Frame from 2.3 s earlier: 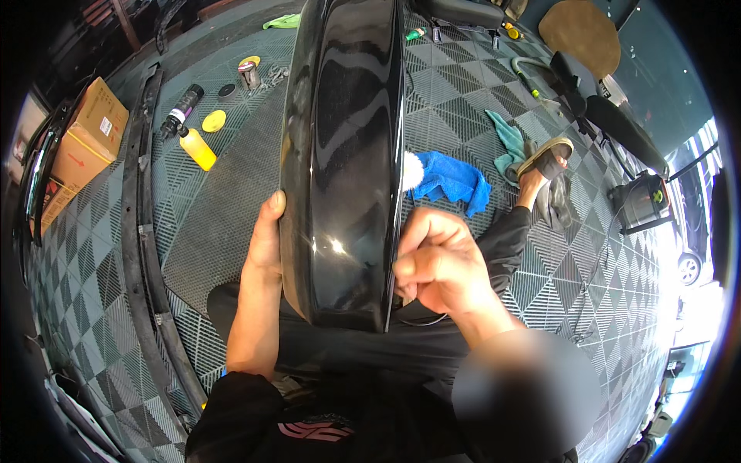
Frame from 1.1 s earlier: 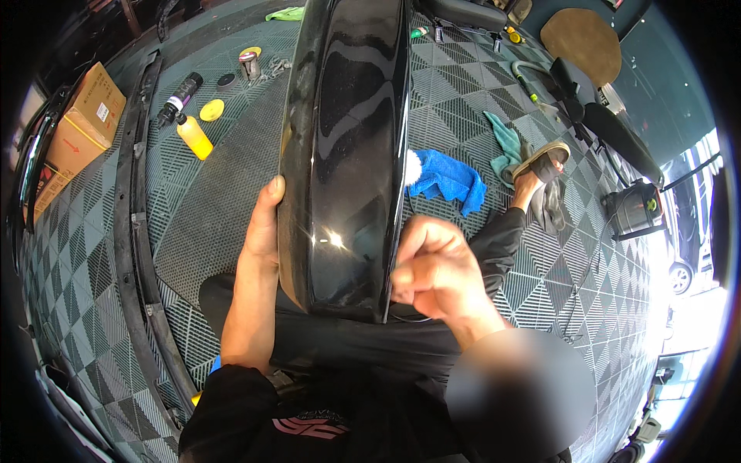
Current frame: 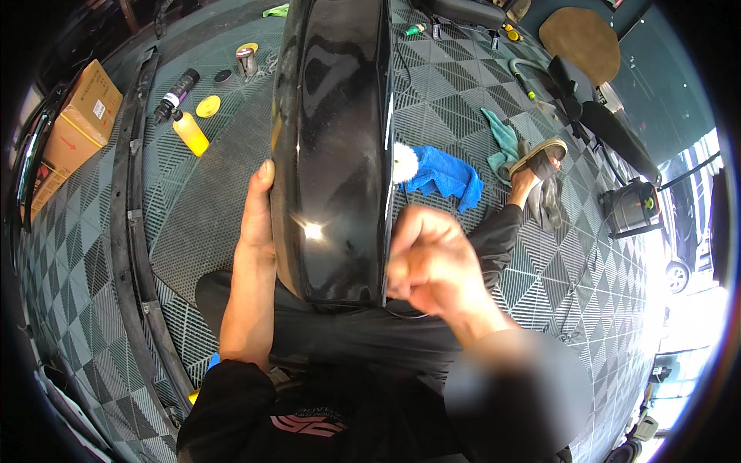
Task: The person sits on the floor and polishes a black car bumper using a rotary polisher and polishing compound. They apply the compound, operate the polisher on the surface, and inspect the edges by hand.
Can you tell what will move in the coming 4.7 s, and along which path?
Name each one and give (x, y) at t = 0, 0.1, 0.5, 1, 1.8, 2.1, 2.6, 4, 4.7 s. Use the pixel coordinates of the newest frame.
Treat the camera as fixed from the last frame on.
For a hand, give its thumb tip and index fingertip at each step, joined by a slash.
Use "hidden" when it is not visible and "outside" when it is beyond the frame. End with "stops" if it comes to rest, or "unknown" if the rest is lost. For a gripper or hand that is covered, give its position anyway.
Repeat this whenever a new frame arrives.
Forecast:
glossy black car bumper: (333, 137) (338, 139) (333, 141) (346, 153) (347, 162) (336, 162) (337, 166) (343, 168) (342, 172)
right hand: (390, 268)/(404, 262) (389, 290)/(401, 282) (385, 289)/(400, 279) (382, 317)/(395, 309) (376, 323)/(388, 308) (387, 304)/(388, 297) (381, 317)/(383, 302) (390, 319)/(399, 310) (392, 326)/(392, 312)

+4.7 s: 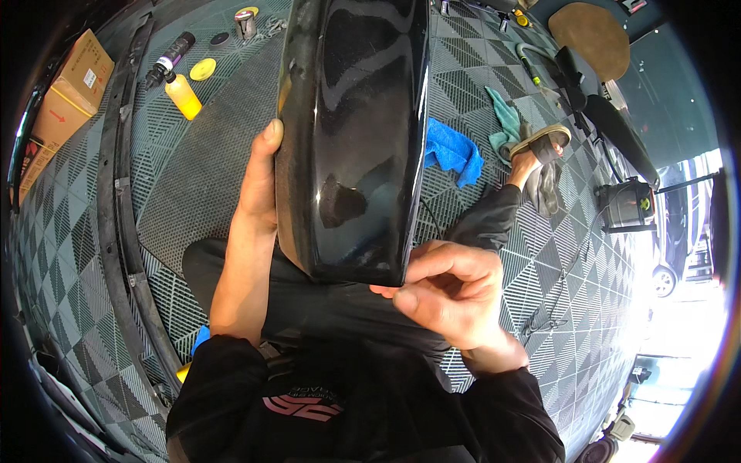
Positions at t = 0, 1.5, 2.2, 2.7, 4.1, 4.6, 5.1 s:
glossy black car bumper: (353, 125) (357, 126) (353, 106) (354, 110) (361, 107) stops
left hand: (270, 120)/(321, 120) (272, 120)/(323, 122) (269, 127)/(326, 123) (270, 126)/(326, 125) (279, 128)/(331, 132) (276, 129)/(326, 128) (275, 122)/(325, 122)
right hand: (401, 297)/(403, 281) (409, 284)/(413, 282) (427, 179)/(423, 182) (419, 216)/(428, 215) (431, 196)/(438, 199) (424, 211)/(432, 214) (419, 234)/(429, 235)

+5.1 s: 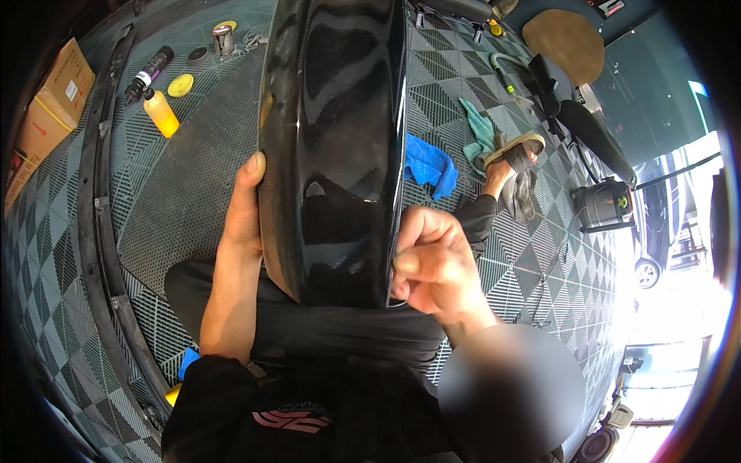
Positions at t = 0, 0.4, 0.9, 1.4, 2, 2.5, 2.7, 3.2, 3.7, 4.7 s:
glossy black car bumper: (333, 135) (332, 133) (330, 133) (327, 131) (324, 131) (263, 109) (312, 96) (334, 85) (289, 139) (182, 152)
white and yellow polishing compound bottle: (173, 395) (173, 395) (173, 395) (173, 395) (173, 395) (173, 395) (173, 395) (173, 395) (200, 418) (454, 32)
left hand: (250, 150)/(299, 148) (250, 148)/(298, 149) (250, 142)/(297, 147) (247, 139)/(299, 140) (241, 142)/(295, 138) (201, 156)/(262, 148) (235, 150)/(282, 142) (318, 145)/(335, 144) (209, 411)/(168, 406) outside
right hand: (395, 260)/(404, 260) (394, 261)/(404, 261) (393, 256)/(404, 254) (386, 282)/(398, 280) (381, 269)/(393, 263) (393, 213)/(392, 233) (393, 185)/(378, 183) (435, 154)/(443, 113) (328, 196)/(302, 161) (205, 296)/(195, 260)

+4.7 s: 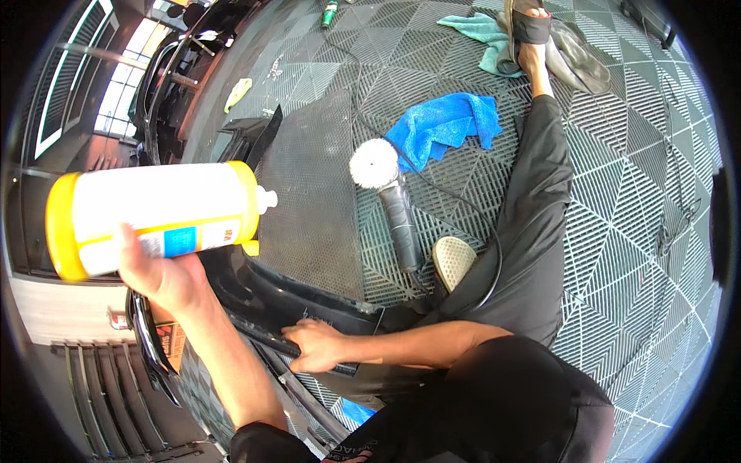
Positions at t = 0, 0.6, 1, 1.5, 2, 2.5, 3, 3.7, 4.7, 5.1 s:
glossy black car bumper: (237, 287) (217, 265) (217, 263) (219, 264) (218, 264) (219, 265) (217, 267) (220, 293) (205, 204) (220, 167)
white and yellow polishing compound bottle: (156, 216) (347, 112) (348, 116) (338, 119) (328, 127) (337, 142) (308, 136) (229, 411) (306, 403) (306, 403)
left hand: (108, 234)/(106, 199) (315, 113)/(283, 105) (323, 113)/(297, 105) (319, 116)/(287, 105) (311, 123)/(281, 119) (323, 140)/(290, 132) (301, 142)/(269, 132) (236, 397)/(212, 388) (304, 348)/(273, 350) (375, 282)/(352, 251)
right hand: (297, 364)/(291, 340) (288, 373)/(273, 341) (280, 370)/(268, 333) (290, 375)/(278, 338) (292, 375)/(277, 344) (294, 377)/(277, 341) (296, 372)/(283, 346) (272, 336)/(250, 321) (290, 303)/(262, 183) (391, 329)/(371, 188)

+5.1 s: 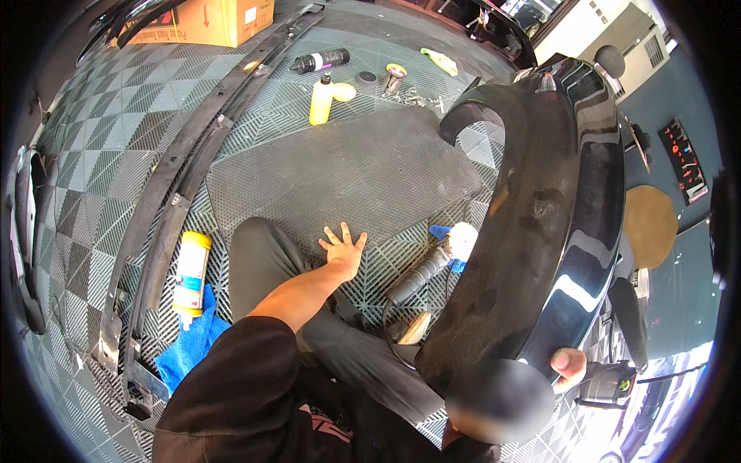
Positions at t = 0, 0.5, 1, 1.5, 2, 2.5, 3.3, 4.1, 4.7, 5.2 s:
glossy black car bumper: (553, 208) (538, 189) (516, 180) (485, 181) (454, 177) (456, 182) (472, 197) (482, 183) (495, 179) (513, 185)
rotary polisher with wool pad: (431, 265) (431, 265) (431, 265) (431, 265) (429, 259) (502, 257) (649, 259) (576, 288) (595, 381) (575, 373)
left hand: (345, 266)/(362, 233) (388, 239)/(399, 222) (411, 158)/(438, 184) (443, 138)/(480, 182) (427, 146)/(450, 175) (418, 166)/(443, 186) (437, 194)/(456, 207) (456, 161)/(475, 183) (477, 127)/(501, 158) (499, 129)/(518, 158)
right hand: (533, 355)/(563, 312) (517, 343)/(548, 300) (485, 287)/(483, 224) (462, 286)/(463, 226) (402, 262)/(427, 280) (478, 271)/(480, 273) (610, 288)/(624, 268) (556, 349)/(592, 306) (562, 433)/(566, 375) (547, 424)/(546, 372)

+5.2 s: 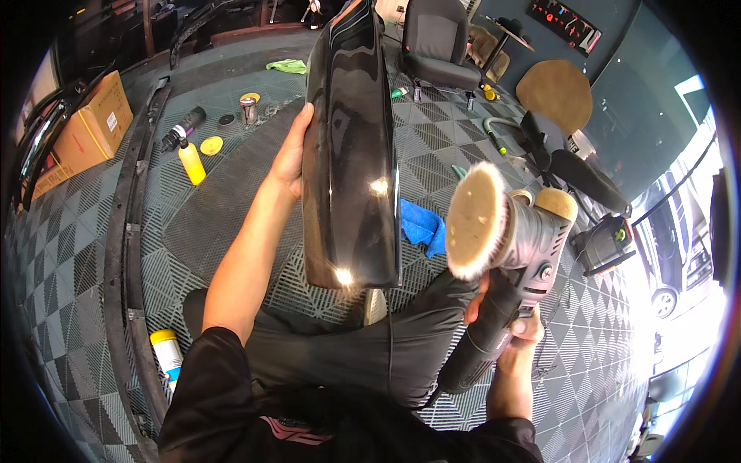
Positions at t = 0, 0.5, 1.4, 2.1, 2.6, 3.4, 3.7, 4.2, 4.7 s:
glossy black car bumper: (351, 139) (382, 144) (376, 152) (369, 145) (357, 140) (364, 145) (368, 145) (369, 143) (374, 140)
rotary polisher with wool pad: (512, 264) (542, 263) (522, 258) (493, 263) (487, 265) (485, 252) (485, 287) (491, 260) (498, 319)
left hand: (306, 104)/(344, 115) (344, 98)/(370, 114) (339, 110)/(364, 128) (330, 111)/(364, 125) (317, 101)/(358, 112) (328, 106)/(370, 118) (329, 108)/(364, 121) (335, 104)/(370, 118) (329, 99)/(364, 110)
right hand: (523, 327)/(490, 278) (554, 324)/(515, 270) (511, 333)/(527, 249) (509, 341)/(532, 236) (507, 342)/(527, 237) (503, 333)/(527, 225) (497, 364)/(528, 259) (506, 341)/(537, 238) (503, 383)/(538, 286)

